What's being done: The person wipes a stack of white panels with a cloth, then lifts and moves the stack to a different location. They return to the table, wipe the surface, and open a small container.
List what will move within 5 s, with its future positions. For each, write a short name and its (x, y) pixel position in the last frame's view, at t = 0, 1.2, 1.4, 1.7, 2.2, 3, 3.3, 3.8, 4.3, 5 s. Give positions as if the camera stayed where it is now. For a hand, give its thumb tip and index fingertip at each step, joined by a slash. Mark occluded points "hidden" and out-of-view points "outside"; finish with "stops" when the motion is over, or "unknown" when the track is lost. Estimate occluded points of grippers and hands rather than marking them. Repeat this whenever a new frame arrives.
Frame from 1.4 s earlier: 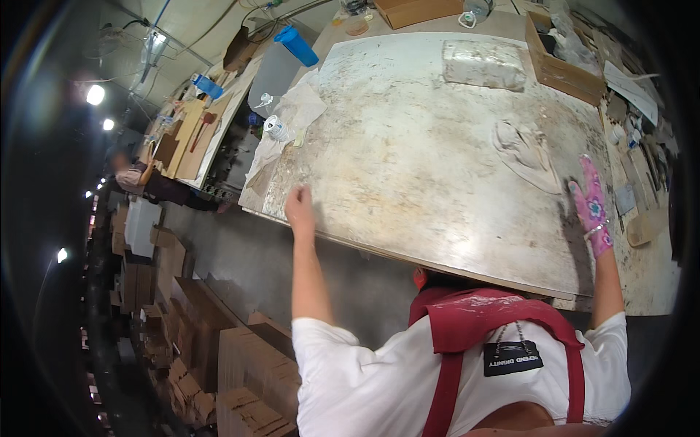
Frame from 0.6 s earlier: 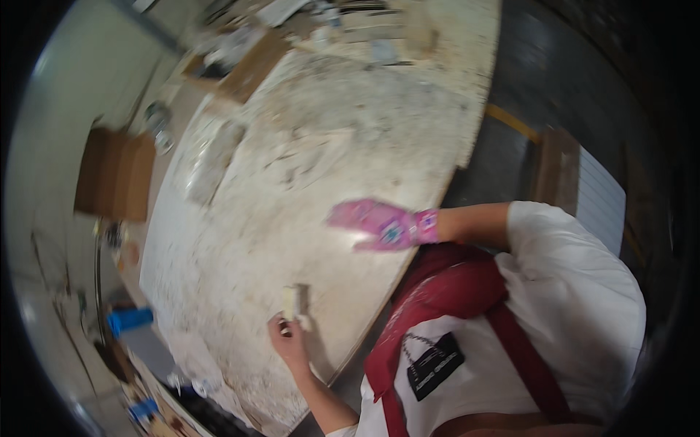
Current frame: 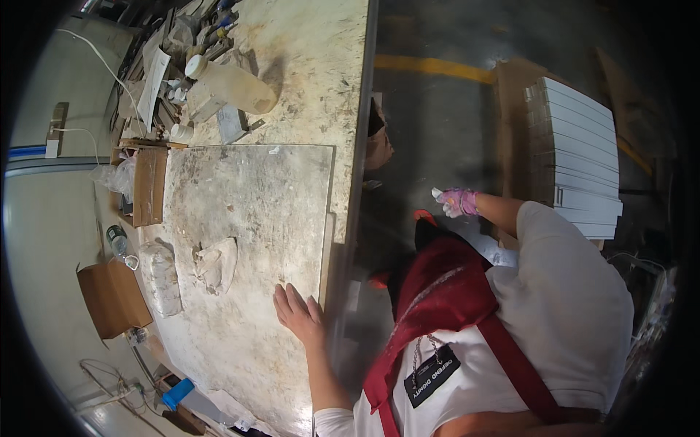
crumpled off-white rag: (215, 265) (215, 265) (215, 265) (215, 265) (215, 265) (215, 265) (215, 265) (215, 265) (215, 265) (242, 386)
left hand: (311, 299)/(289, 287) (312, 307)/(291, 304) (320, 373)/(314, 370) (299, 421)/(300, 419) (268, 436)/(265, 436) (250, 410)/(241, 412) stops
right hand: (434, 199)/(434, 199) (373, 313)/(364, 307) (336, 354)/(329, 345) (300, 369)/(291, 366) (266, 410)/(261, 406) (246, 419)/(242, 419) (235, 423)/(233, 421) (236, 415)/(227, 410) (210, 252)/(201, 223) (239, 374)/(226, 372)

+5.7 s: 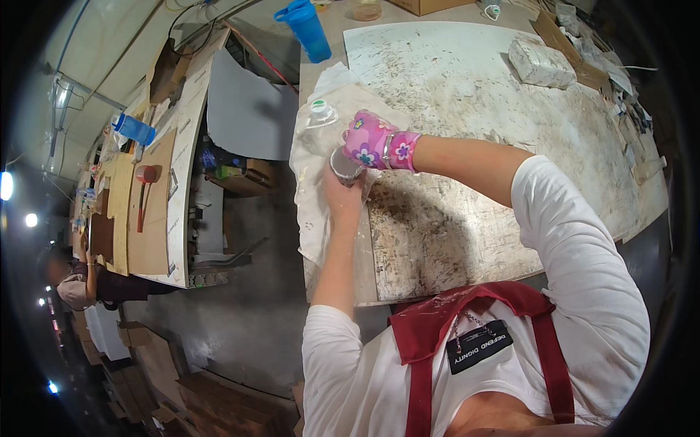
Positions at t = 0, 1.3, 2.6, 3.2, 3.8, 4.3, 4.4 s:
flat metal spatula: hidden (362, 151) (364, 145) (371, 146) (371, 139) (453, 131) (500, 141)
right hand: (362, 156)/(361, 150) (374, 147)/(373, 140) (389, 134)/(372, 135) (386, 135)/(384, 132) (385, 127)/(385, 134) (484, 132)/(479, 134) (522, 143)/(518, 145)

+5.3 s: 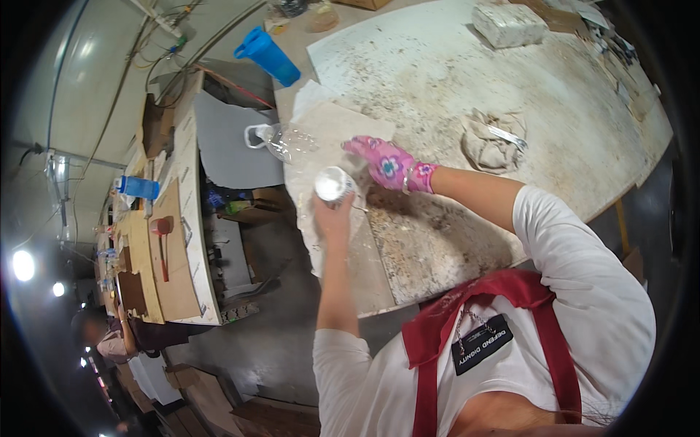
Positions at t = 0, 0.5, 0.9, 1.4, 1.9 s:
small white jar: (332, 186) (340, 186) (336, 185) (285, 253) (304, 305)
large beige cloth sheet: (325, 155) (325, 155) (325, 155) (325, 155) (345, 200)
left hand: (351, 194)/(324, 182) (358, 190)/(328, 183) (351, 191)/(326, 182) (306, 256)/(275, 246) (323, 305)/(289, 298)
right hand: (363, 169)/(346, 138) (324, 146)/(316, 136) (361, 201)/(358, 171) (365, 147)/(365, 128) (401, 185)/(401, 178)

